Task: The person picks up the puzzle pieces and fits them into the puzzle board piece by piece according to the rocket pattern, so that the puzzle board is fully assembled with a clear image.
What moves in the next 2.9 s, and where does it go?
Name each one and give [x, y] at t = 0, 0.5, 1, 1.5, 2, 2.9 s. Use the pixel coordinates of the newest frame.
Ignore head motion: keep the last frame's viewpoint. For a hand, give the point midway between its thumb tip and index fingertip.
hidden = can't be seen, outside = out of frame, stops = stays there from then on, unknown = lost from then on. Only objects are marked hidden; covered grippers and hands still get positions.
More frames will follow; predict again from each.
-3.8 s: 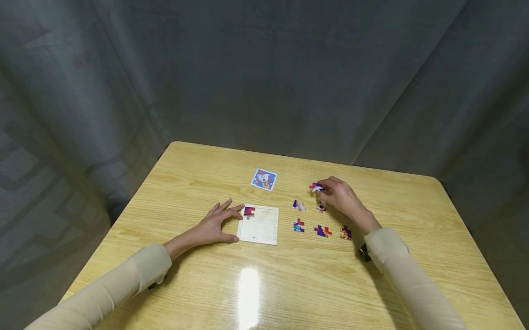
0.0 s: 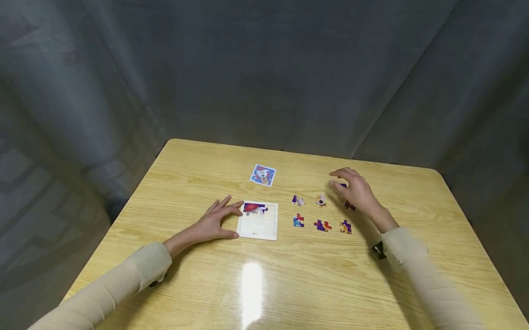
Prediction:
right hand: [335, 181] [353, 187] [350, 188] stops

